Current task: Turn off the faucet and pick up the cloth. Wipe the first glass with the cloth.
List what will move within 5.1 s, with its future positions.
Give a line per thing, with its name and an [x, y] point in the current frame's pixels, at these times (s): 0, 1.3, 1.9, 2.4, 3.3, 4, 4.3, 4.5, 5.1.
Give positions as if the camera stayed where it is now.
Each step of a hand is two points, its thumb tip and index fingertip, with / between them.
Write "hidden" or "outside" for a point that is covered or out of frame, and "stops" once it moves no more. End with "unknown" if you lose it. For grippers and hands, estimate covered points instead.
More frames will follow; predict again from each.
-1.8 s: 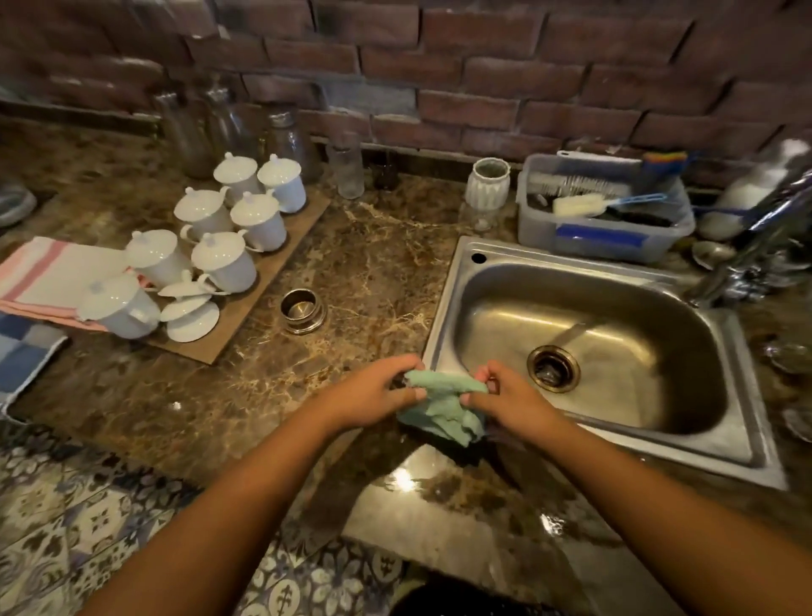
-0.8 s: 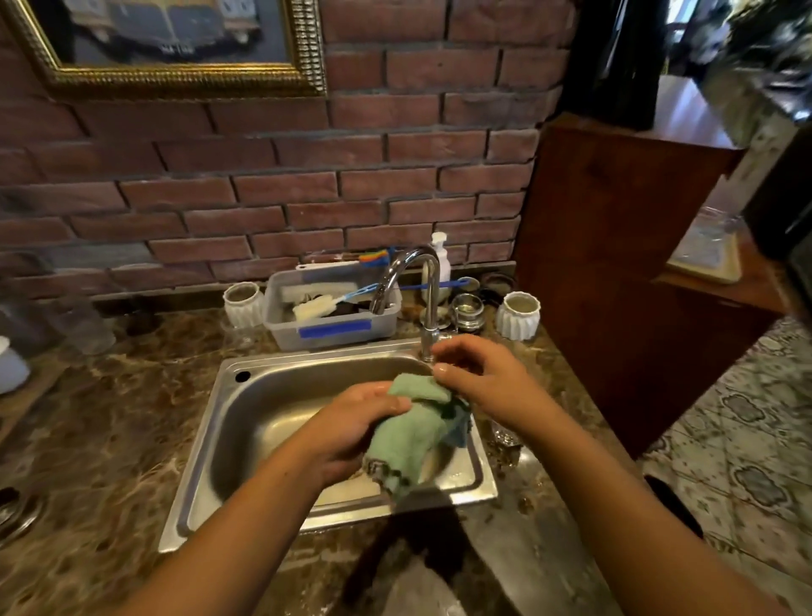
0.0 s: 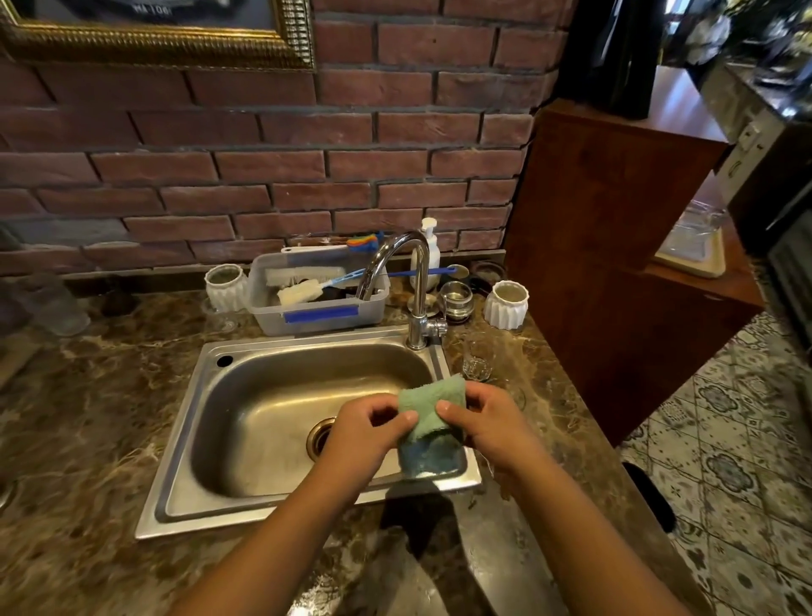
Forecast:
green cloth: [433, 422] [490, 440] [528, 451] [564, 459] [541, 477] [561, 478] [589, 429] [546, 386] [453, 405]
clear drinking glass: [494, 415] [494, 415] [494, 415] [491, 414] [485, 410] [486, 416] [492, 420] [479, 395] [411, 397]
left hand: [414, 410]/[422, 416] [489, 426]/[515, 394] [503, 427]/[528, 415] [561, 429]/[582, 428] [509, 394]/[522, 372] [507, 427]/[522, 395] [538, 403]/[529, 383] [535, 348]/[531, 357] [442, 358]/[446, 342]
right hand: [437, 407]/[431, 397] [497, 419]/[463, 418] [542, 442]/[506, 433] [587, 422]/[550, 410] [558, 472]/[510, 460] [564, 474]/[555, 461] [582, 418]/[587, 396] [515, 400]/[543, 347] [430, 395]/[391, 374]

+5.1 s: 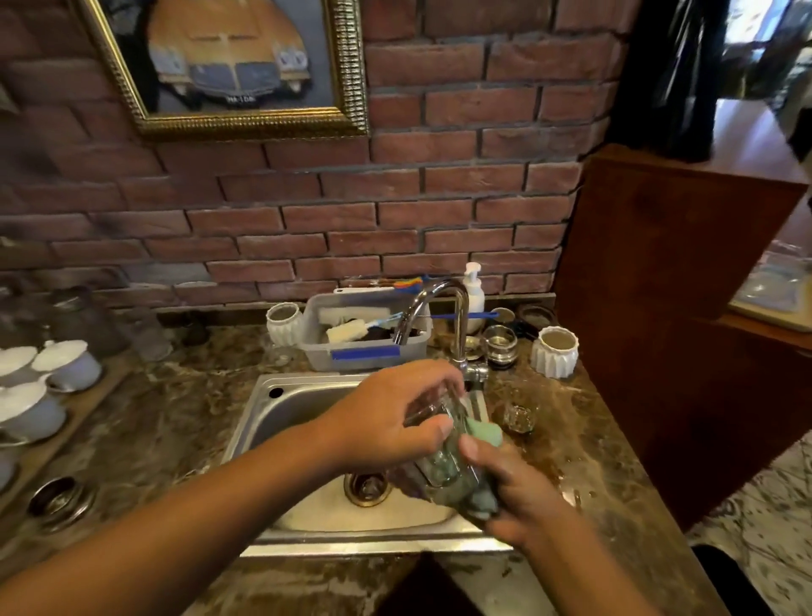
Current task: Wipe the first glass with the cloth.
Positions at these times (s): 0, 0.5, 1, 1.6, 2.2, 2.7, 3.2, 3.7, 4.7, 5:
green cloth: [469, 464] [421, 409] [395, 389] [394, 414] [380, 384] [375, 470] [403, 365] [400, 438] [385, 373] [396, 409]
clear drinking glass: [438, 447] [403, 407] [376, 395] [367, 420] [365, 395] [366, 432] [386, 380] [378, 419] [354, 365] [357, 365]
left hand: [455, 416]/[466, 397] [399, 360]/[420, 345] [363, 346]/[386, 339] [350, 362]/[385, 351] [351, 342]/[379, 333] [362, 362]/[412, 355] [390, 326]/[410, 317] [357, 361]/[404, 329] [361, 366]/[363, 347] [388, 384]/[343, 344]
right hand: [443, 451]/[412, 425] [370, 441]/[393, 371] [337, 426]/[365, 341] [336, 438]/[352, 384] [319, 430]/[351, 341] [362, 438]/[322, 432] [354, 413]/[390, 310] [361, 420]/[330, 400] [345, 405]/[385, 311] [390, 368]/[359, 368]

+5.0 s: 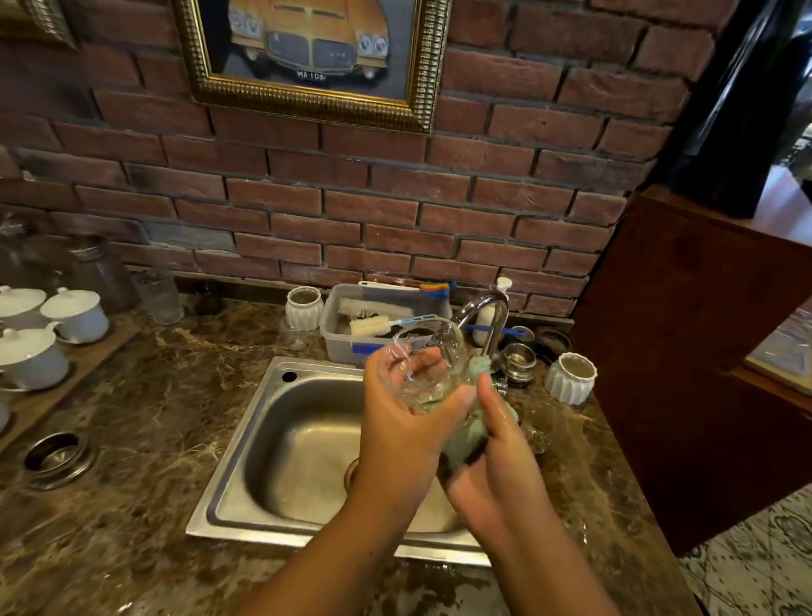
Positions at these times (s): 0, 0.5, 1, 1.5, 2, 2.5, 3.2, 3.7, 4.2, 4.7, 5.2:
green cloth: [467, 419] [463, 481] [432, 433] [443, 512] [429, 495] [434, 475] [429, 468] [404, 467] [440, 463] [450, 457] [419, 463]
clear drinking glass: [426, 368] [372, 398] [403, 494] [406, 522] [408, 478] [410, 464] [409, 461] [395, 437] [429, 438] [434, 432] [409, 439]
left hand: [474, 395]/[420, 346] [405, 432]/[369, 363] [427, 487]/[435, 449] [438, 523]/[446, 486] [398, 435]/[438, 480] [395, 435]/[397, 436] [375, 422]/[395, 422] [381, 387]/[395, 406] [402, 394]/[431, 405] [382, 375]/[417, 383] [407, 383]/[433, 398]
right hand: [470, 377]/[426, 371] [465, 449]/[449, 452] [430, 448]/[401, 416] [433, 555]/[411, 530] [409, 522]/[404, 507] [405, 497]/[397, 463] [389, 479]/[389, 451] [380, 483]/[376, 461] [407, 465]/[401, 448] [399, 450]/[391, 438] [407, 487]/[403, 473]

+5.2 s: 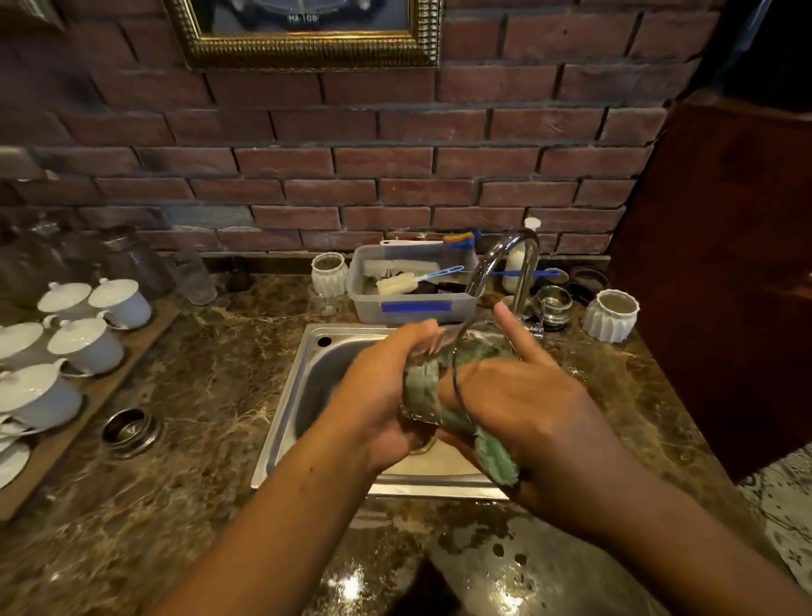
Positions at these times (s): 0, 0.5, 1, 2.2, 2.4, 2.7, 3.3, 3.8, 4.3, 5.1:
green cloth: [463, 400] [490, 375] [514, 376] [519, 413] [514, 416] [502, 353] [435, 442] [321, 529] [276, 532] [263, 538]
clear drinking glass: [450, 378] [465, 367] [478, 343] [491, 411] [483, 432] [481, 414] [378, 452] [284, 486] [219, 502] [191, 510]
left hand: [442, 324]/[471, 337] [421, 317]/[451, 323] [441, 303]/[472, 308] [506, 354]/[534, 379] [496, 372]/[562, 412] [470, 359]/[507, 371] [419, 491]/[364, 400] [300, 527]/[259, 452] [227, 532]/[194, 476] [205, 530]/[162, 486]
right hand: [453, 424]/[448, 410] [449, 369]/[443, 360] [462, 378]/[452, 365] [510, 425]/[496, 420] [503, 424]/[499, 425] [509, 348]/[488, 331] [441, 425]/[423, 418] [304, 501]/[285, 502] [271, 524]/[270, 522] [252, 536]/[260, 526]

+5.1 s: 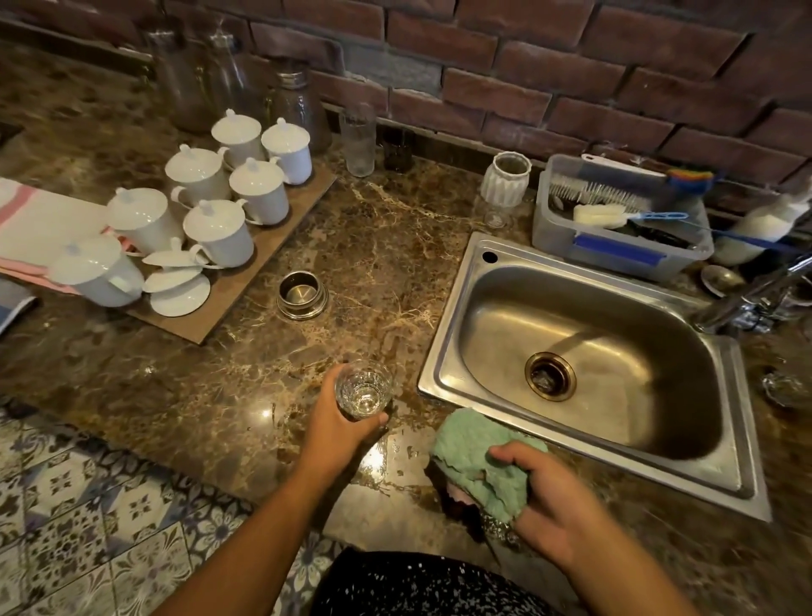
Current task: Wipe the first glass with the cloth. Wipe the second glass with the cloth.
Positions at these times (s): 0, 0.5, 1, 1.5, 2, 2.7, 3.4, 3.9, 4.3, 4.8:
green cloth: [482, 460] [577, 492] outside outside outside outside outside outside outside outside
clear drinking glass: [787, 386] [787, 386] [787, 386] [787, 386] [793, 386] [809, 397] outside outside outside outside
left hand: [387, 418]/[352, 364] [500, 429]/[439, 355] outside/[791, 523] outside outside outside outside outside outside outside
right hand: [484, 459]/[465, 442] [580, 486]/[556, 469] outside/[791, 511] outside outside outside outside outside outside outside

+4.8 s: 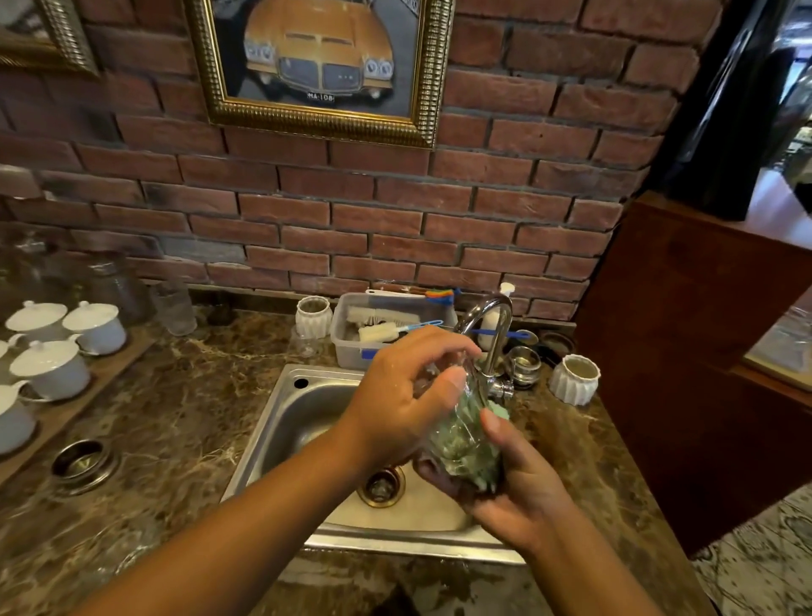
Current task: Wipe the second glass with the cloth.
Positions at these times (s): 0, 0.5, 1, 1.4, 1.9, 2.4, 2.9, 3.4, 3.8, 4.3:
green cloth: [469, 447] [488, 385] [464, 450] [479, 383] [476, 407] [474, 384] [469, 392] [450, 434] [500, 377] [473, 409]
clear drinking glass: [454, 419] [460, 402] [454, 426] [454, 395] [446, 397] [441, 397] [439, 404] [435, 419] [459, 381] [424, 385]
left hand: [457, 364]/[478, 354] [459, 334]/[473, 338] [456, 357]/[478, 336] [464, 350]/[465, 340] [433, 346]/[454, 323] [426, 348]/[445, 326] [429, 353]/[451, 338] [419, 349]/[445, 335] [423, 359]/[429, 358] [459, 386]/[407, 356]
right hand: [476, 430]/[437, 401] [428, 427]/[478, 350] [462, 447]/[420, 409] [415, 425]/[451, 343] [436, 420]/[429, 375] [416, 427]/[430, 353] [403, 434]/[426, 355] [446, 434]/[411, 392] [431, 407]/[471, 353] [460, 387]/[443, 370]

